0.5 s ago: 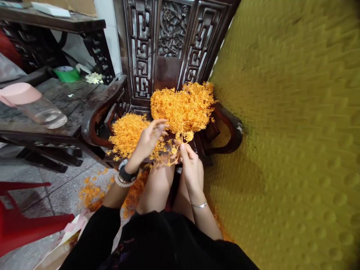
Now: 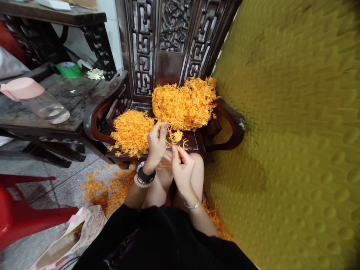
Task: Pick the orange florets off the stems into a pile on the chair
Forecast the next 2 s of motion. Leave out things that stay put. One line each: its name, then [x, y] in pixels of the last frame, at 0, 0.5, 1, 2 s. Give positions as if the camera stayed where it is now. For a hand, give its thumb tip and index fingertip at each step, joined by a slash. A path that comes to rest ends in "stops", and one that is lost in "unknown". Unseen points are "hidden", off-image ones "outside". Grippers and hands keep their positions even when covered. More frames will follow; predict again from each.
orange floret stem: [174, 143] [175, 150] [179, 156] [227, 202]
left hand: [167, 125]/[165, 135] [146, 115]/[139, 117] [165, 124]/[173, 131] [145, 109]/[146, 119]
right hand: [172, 150]/[167, 151] [178, 156]/[172, 156] [182, 149]/[182, 160] [233, 189]/[229, 202]

